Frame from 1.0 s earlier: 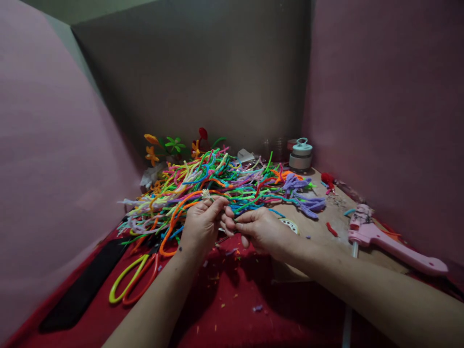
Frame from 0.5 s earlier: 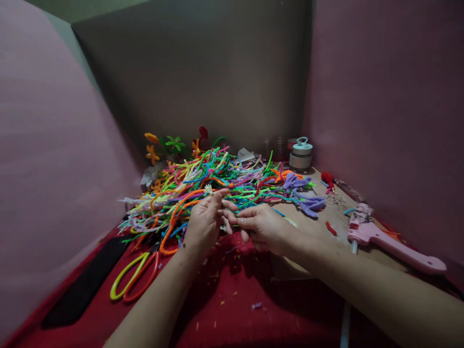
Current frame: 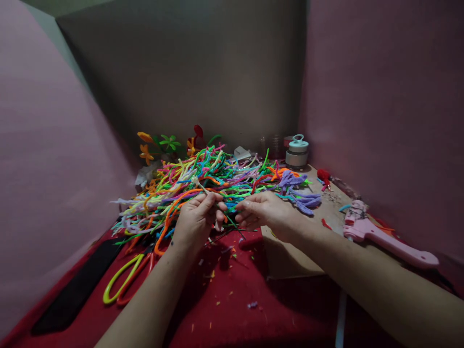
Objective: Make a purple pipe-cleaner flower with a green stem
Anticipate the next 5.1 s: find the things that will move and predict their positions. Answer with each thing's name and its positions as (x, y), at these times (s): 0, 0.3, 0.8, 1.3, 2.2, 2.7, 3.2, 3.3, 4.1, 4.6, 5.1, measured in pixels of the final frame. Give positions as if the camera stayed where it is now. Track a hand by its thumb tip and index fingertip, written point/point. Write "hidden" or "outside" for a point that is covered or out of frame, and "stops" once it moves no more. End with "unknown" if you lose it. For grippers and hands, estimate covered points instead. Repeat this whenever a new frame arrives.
green stem with pale stamens: (209, 197) (216, 198) (220, 199) (222, 202) (225, 207) (226, 208) (234, 208) stops
purple pipe-cleaner petal: hidden hidden hidden hidden (263, 188) (247, 216) (256, 213) (256, 212) (271, 197) (282, 187) (309, 179)
left hand: (219, 194)/(223, 200) (222, 197)/(227, 202) (224, 201)/(231, 205) (226, 204)/(234, 207) (239, 211)/(245, 209) (240, 210)/(239, 220) (243, 213)/(249, 216) (247, 216)/(251, 220) (247, 216)/(246, 225) (236, 211)/(245, 217) (240, 214)/(245, 220)
right hand: (241, 206)/(237, 213) (267, 167)/(262, 171) (284, 172)/(282, 178) (297, 199)/(295, 197) (277, 194)/(278, 187) (254, 227)/(254, 231) (257, 230)/(249, 229) (257, 228)/(249, 227) (273, 196)/(276, 203) (277, 197)/(282, 199) (314, 181)/(319, 181)

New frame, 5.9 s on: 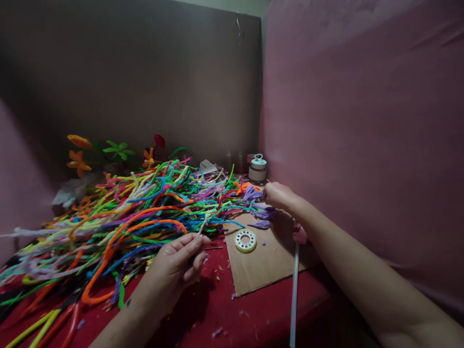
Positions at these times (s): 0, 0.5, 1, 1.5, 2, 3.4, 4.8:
green stem with pale stamens: (201, 232) (197, 229) (215, 235) (215, 230) (193, 220) hidden (174, 216)
purple pipe-cleaner petal: (253, 194) (252, 196) (235, 236) (235, 220) (216, 207) hidden (196, 209)
pink hot glue gun: (300, 233) (300, 233) (300, 233) (306, 232) (312, 223) (257, 239) (234, 232)
left hand: (205, 238)/(210, 244) (203, 237)/(208, 238) (232, 245)/(232, 249) (234, 239)/(228, 243) (215, 223)/(218, 225) unknown
right hand: (268, 201)/(265, 198) (261, 198)/(256, 200) (240, 235)/(233, 219) (314, 239)/(307, 223) (314, 232)/(309, 208) (266, 247)/(247, 238) (240, 248)/(232, 244)

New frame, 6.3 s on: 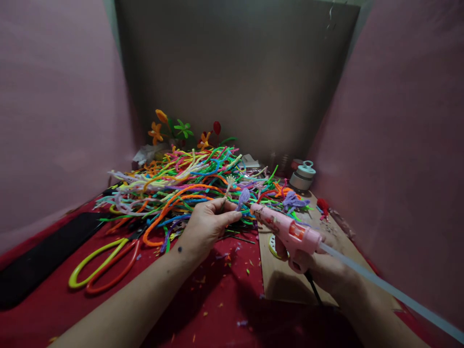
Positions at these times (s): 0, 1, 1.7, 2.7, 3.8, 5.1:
green stem with pale stamens: (225, 197) (218, 196) (221, 197) (252, 220) (267, 235) (268, 241)
purple pipe-cleaner petal: (244, 197) (241, 192) (244, 194) (276, 231) (281, 242) (284, 243)
pink hot glue gun: (291, 235) (296, 230) (337, 250) (356, 264) stops
left hand: (244, 214)/(239, 215) (239, 209)/(230, 207) (241, 213)/(232, 209) (263, 230)/(265, 237) (268, 243)/(281, 248) (270, 247)/(274, 258)
right hand: (289, 254)/(271, 226) (299, 247)/(288, 228) (342, 259)/(339, 248) (278, 233)/(282, 227) (283, 243)/(280, 242) (282, 246)/(281, 241)

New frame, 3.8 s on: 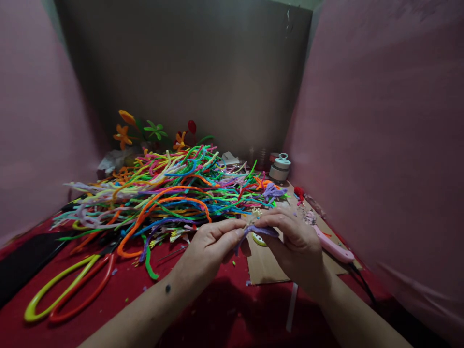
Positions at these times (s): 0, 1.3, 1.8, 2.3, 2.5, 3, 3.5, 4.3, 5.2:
green stem with pale stamens: (245, 226) (247, 231) (248, 235) (249, 232) (247, 232) (235, 223) (234, 223) (216, 220) (215, 218)
purple pipe-cleaner petal: (257, 230) (261, 230) (264, 234) (263, 233) (261, 234) (238, 211) (231, 207) (213, 193) (217, 194)
left hand: (246, 232)/(258, 236) (248, 236)/(254, 246) (250, 241)/(254, 255) (248, 245)/(253, 239) (243, 243)/(244, 246) (237, 222)/(242, 243) (231, 222)/(241, 244) (220, 211)/(224, 232) (220, 210)/(225, 231)
right hand: (259, 231)/(256, 230) (260, 233)/(257, 229) (261, 236)/(258, 233) (260, 236)/(258, 233) (257, 237)/(254, 235) (277, 226)/(282, 206) (270, 224)/(266, 225) (295, 210)/(290, 210) (279, 191)/(279, 188)

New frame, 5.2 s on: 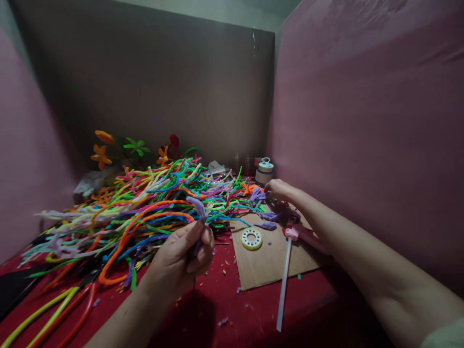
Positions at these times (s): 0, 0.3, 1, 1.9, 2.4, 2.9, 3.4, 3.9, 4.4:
green stem with pale stamens: (198, 230) (200, 231) (202, 230) (200, 231) (200, 230) (204, 233) (205, 240) (205, 240) (209, 238)
purple pipe-cleaner petal: (198, 207) (200, 207) (202, 207) (201, 207) (201, 206) (193, 206) (207, 216) (207, 215) (213, 216)
purple pipe-cleaner petal: hidden hidden hidden (256, 195) (263, 186) (231, 203) (232, 219) stops
pink hot glue gun: (299, 234) (299, 234) (299, 234) (299, 234) (299, 234) (299, 234) (299, 234) (299, 230) (304, 267)
left hand: (202, 221)/(208, 242) (205, 222)/(210, 242) (206, 222)/(211, 242) (206, 222)/(212, 240) (204, 220)/(211, 239) (202, 218)/(211, 229) (211, 228)/(220, 246) (212, 226)/(219, 242) (215, 228)/(221, 249)
right hand: (265, 195)/(265, 191) (266, 194)/(265, 193) (269, 204)/(264, 202) (263, 203)/(257, 204) (259, 190)/(256, 190) (243, 230)/(227, 202) (279, 242)/(265, 223) (305, 237)/(300, 221) (293, 286)/(279, 264)

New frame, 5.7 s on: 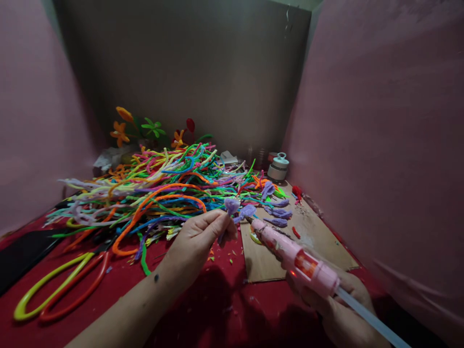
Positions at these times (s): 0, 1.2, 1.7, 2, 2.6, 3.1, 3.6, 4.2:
green stem with pale stamens: (224, 226) (214, 219) (226, 227) (222, 224) (228, 235) (229, 241) (234, 241) (237, 238)
purple pipe-cleaner petal: (231, 206) (211, 190) (222, 202) (217, 197) (233, 207) (232, 214) (235, 213) (237, 214)
purple pipe-cleaner petal: (247, 212) (243, 201) (260, 223) (277, 222) (254, 223) (256, 225) (258, 227) (263, 230)
pink hot glue gun: (299, 263) (311, 229) (334, 240) stops
left hand: (230, 217)/(234, 238) (216, 204)/(225, 221) (225, 217)/(232, 241) (225, 213)/(233, 228) (234, 226)/(229, 234) (238, 227)/(241, 238) (238, 228)/(233, 232) (239, 228)/(232, 238)
right hand: (296, 289)/(288, 258) (319, 232)/(313, 223) (259, 225)/(260, 213) (281, 221)/(286, 215) (255, 222)/(253, 220) (259, 222)/(253, 224) (259, 223)/(253, 228) (251, 232)/(255, 232)

